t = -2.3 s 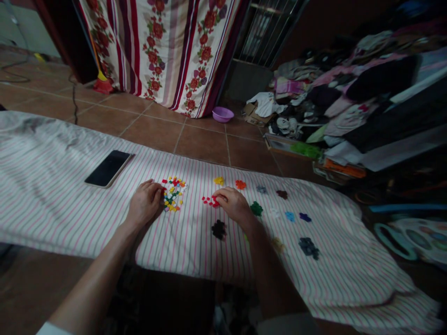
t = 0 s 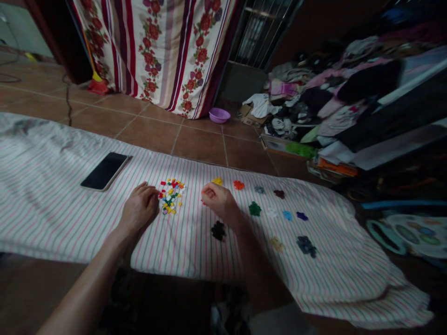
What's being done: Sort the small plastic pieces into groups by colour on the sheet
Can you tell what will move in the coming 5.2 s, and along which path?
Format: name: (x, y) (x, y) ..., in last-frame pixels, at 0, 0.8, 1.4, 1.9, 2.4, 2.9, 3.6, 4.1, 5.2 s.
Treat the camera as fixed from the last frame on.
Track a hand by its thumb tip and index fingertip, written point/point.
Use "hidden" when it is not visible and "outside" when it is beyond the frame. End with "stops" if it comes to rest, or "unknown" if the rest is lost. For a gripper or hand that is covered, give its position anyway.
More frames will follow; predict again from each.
small orange plastic piece: (203, 192) (239, 185) (240, 186) hidden hidden hidden hidden hidden hidden
small yellow plastic piece: hidden hidden hidden hidden hidden hidden hidden (179, 203) (227, 183)
right hand: (205, 197)/(203, 197) (239, 187)/(239, 186) (243, 190)/(239, 185) (235, 187)/(232, 183) (196, 196)/(189, 194) (207, 188)/(202, 188) (180, 203)/(175, 202) (181, 204)/(177, 205) (229, 186)/(227, 184)

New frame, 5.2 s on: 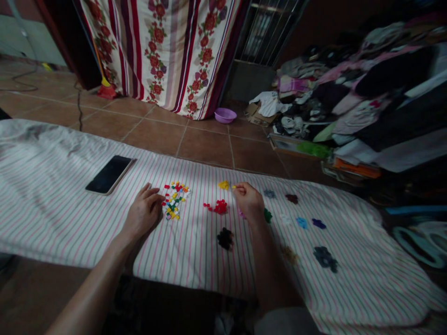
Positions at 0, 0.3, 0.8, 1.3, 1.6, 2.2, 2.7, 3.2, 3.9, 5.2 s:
small light blue plastic piece: hidden hidden hidden hidden hidden hidden hidden hidden (180, 201) (309, 224)
left hand: (159, 201)/(165, 200) (159, 200)/(164, 200) (159, 200)/(165, 200) (157, 200)/(164, 200) (158, 203)/(168, 203) (166, 203)/(168, 202) (167, 203)/(167, 203) (166, 200)/(168, 201) (176, 202)/(180, 200) unknown
right hand: (236, 190)/(235, 188) (235, 190)/(233, 187) (232, 191)/(229, 186) (234, 191)/(227, 185) (234, 190)/(228, 185) (221, 190)/(213, 187) (193, 203)/(184, 199) (194, 201)/(185, 198) (180, 203)/(180, 202) (316, 230)/(310, 225)

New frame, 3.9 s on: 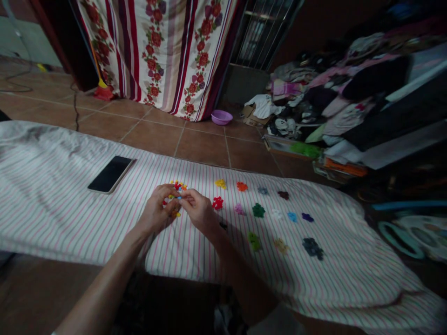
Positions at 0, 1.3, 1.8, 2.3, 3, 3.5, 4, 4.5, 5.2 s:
small light blue plastic piece: (180, 197) (299, 218) (297, 218) hidden hidden hidden hidden hidden hidden
small yellow plastic piece: hidden hidden hidden hidden hidden hidden hidden (170, 196) (184, 188)
right hand: (179, 200)/(179, 198) (304, 223)/(300, 219) (301, 226)/(295, 218) (297, 209)/(294, 205) (198, 194)/(190, 193) (181, 197)/(172, 197) (174, 197)/(171, 198) (173, 195)/(173, 197) (185, 191)/(186, 191)

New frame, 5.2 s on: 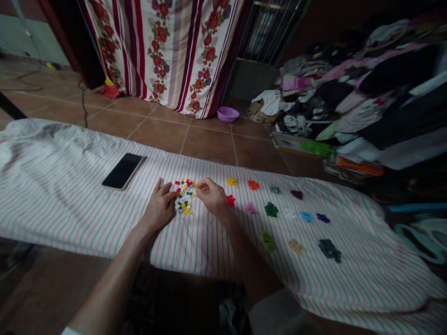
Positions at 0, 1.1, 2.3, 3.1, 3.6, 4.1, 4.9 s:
small dark green plastic piece: hidden hidden (195, 194) (273, 198) (273, 203) hidden hidden
left hand: (171, 198)/(179, 196) (182, 201)/(187, 199) (181, 198)/(189, 197) (179, 196)/(184, 196) (180, 196)/(185, 195) (177, 196)/(182, 193) (174, 202)/(184, 207)
right hand: (197, 189)/(198, 189) (194, 201)/(189, 199) (197, 196)/(196, 195) (279, 200)/(272, 198) (281, 206)/(271, 203) (279, 204)/(269, 200) (213, 202)/(204, 203)

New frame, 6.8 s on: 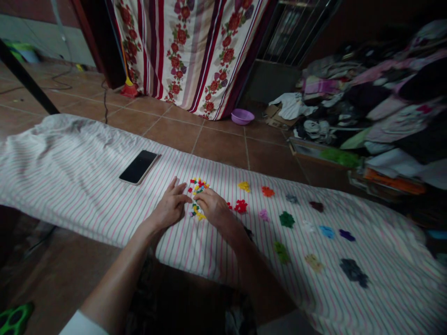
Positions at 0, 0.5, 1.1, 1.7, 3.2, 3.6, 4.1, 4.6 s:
small dark green plastic piece: (195, 200) (210, 195) (288, 206) (287, 212) hidden hidden hidden hidden
left hand: (181, 199)/(192, 203) (183, 198)/(191, 200) (184, 196)/(189, 195) (185, 195)/(191, 194) (185, 217)/(192, 221) (184, 210)/(188, 212) stops
right hand: (198, 199)/(193, 201) (215, 200)/(209, 198) (297, 211)/(285, 206) (298, 217)/(282, 211) (211, 215)/(204, 215) (194, 215)/(190, 213) (194, 214)/(189, 214) (198, 213)/(191, 214)

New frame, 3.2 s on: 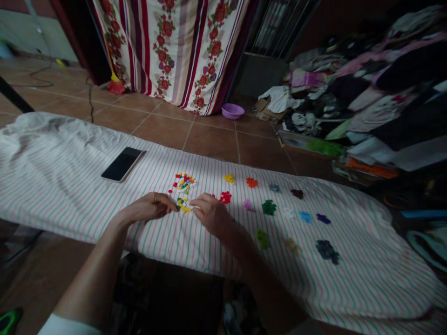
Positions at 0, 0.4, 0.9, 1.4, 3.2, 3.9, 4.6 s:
small grey plastic piece: hidden hidden (175, 206) (176, 205) (274, 194) hidden hidden
left hand: (168, 210)/(176, 214) (168, 204)/(173, 206) stops
right hand: (196, 207)/(189, 207) (179, 208)/(176, 207) (179, 207)/(175, 208) (182, 206)/(175, 207) (278, 196)/(270, 194) (192, 203)/(189, 206) (178, 204)/(178, 208)

